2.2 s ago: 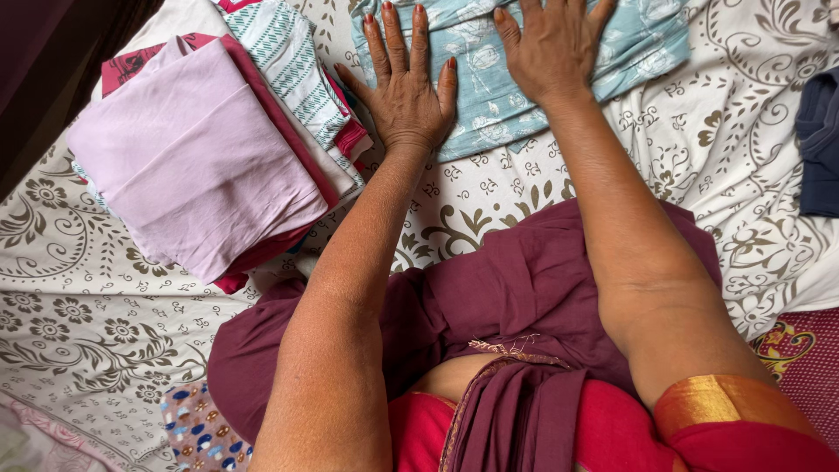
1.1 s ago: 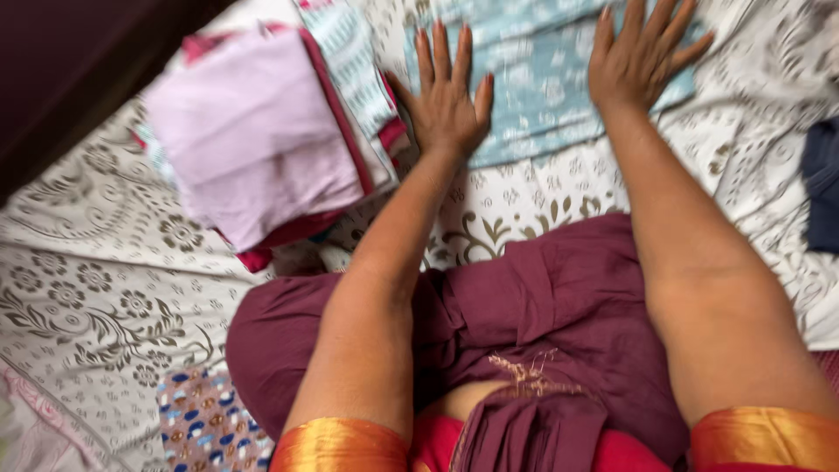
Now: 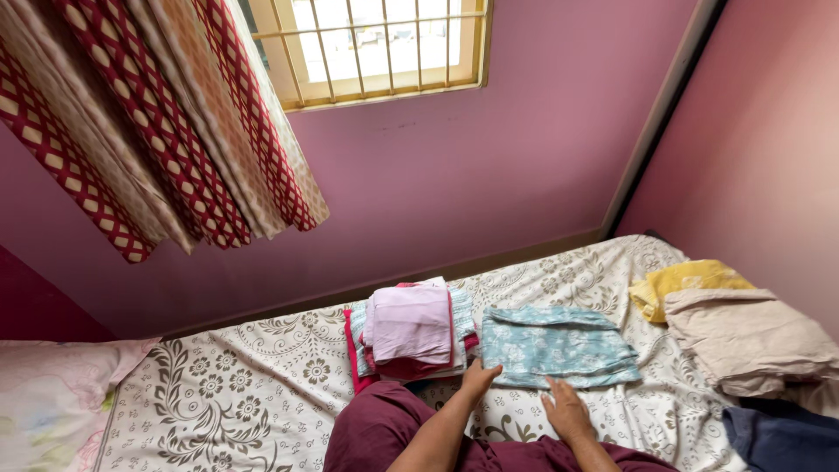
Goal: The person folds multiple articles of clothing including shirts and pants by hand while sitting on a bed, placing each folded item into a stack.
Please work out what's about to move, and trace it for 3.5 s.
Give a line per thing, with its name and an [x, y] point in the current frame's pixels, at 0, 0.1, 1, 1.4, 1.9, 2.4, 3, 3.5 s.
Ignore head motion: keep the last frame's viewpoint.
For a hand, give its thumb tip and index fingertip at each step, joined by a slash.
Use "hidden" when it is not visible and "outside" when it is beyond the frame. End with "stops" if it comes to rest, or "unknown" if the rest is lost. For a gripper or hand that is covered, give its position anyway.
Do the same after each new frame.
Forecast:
light blue floral garment: [557, 347] [564, 344] [588, 347] [578, 382] [535, 387] [622, 352] [618, 365] [531, 342]
left hand: [505, 362]/[492, 353] [506, 358]/[494, 355] [547, 373]/[537, 361] [501, 389]/[528, 398] [498, 389]/[528, 386] [484, 380]/[535, 375] [510, 365]/[504, 345] [520, 370]/[502, 337]
right hand: [538, 391]/[545, 369] [542, 383]/[550, 361] [545, 384]/[546, 345] [551, 399]/[544, 369] [555, 387]/[550, 366] [689, 329]/[663, 313] [705, 362]/[681, 338] [550, 342]/[561, 328]

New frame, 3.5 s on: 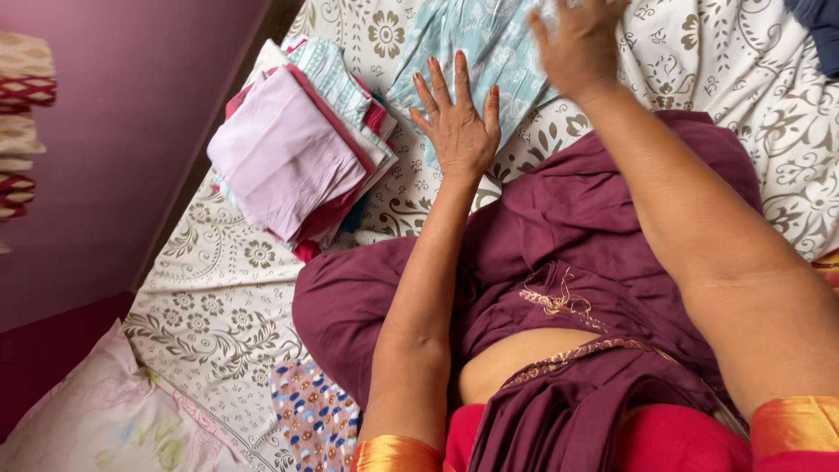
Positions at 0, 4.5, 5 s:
light blue floral garment: [498, 46] [549, 60] [549, 60]
left hand: [494, 95]/[457, 57] [522, 112]/[501, 68] [515, 117]/[499, 74]

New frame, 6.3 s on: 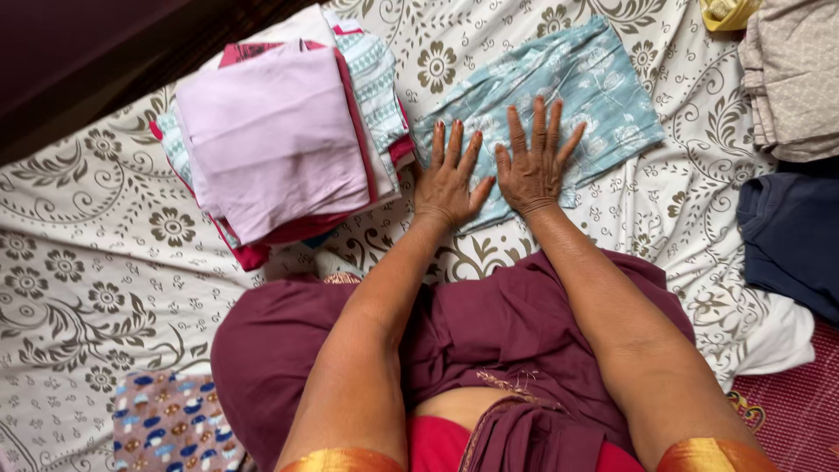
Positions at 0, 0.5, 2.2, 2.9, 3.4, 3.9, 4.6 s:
light blue floral garment: [540, 118] [540, 118] [540, 118] [527, 145] [552, 152] [563, 133] [553, 125]
left hand: [490, 178]/[476, 130] [492, 184]/[477, 138] [490, 187]/[476, 139] [462, 184]/[417, 139] [461, 182]/[440, 121] [518, 136]/[515, 89] [487, 79]/[462, 30]
right hand: [497, 142]/[511, 104] [499, 67]/[506, 33] [627, 117]/[663, 110] [596, 130]/[623, 114] unknown

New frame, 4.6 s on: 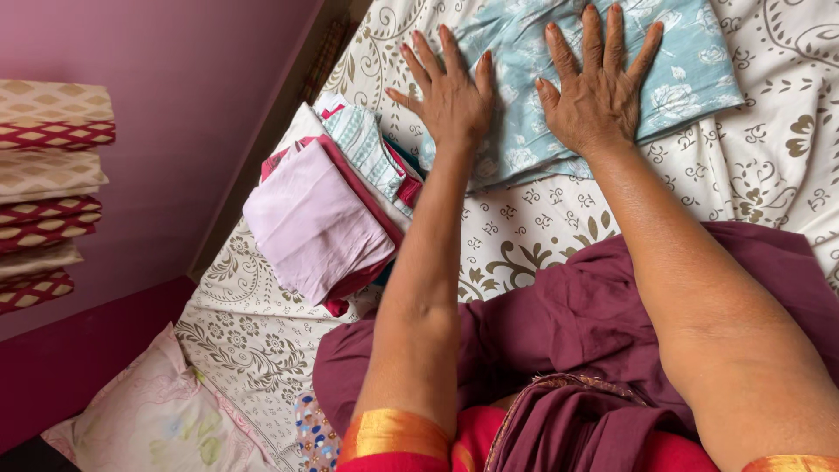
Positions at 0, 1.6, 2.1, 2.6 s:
left hand: [485, 59]/[440, 28] [512, 86]/[485, 39] [498, 88]/[466, 42] outside

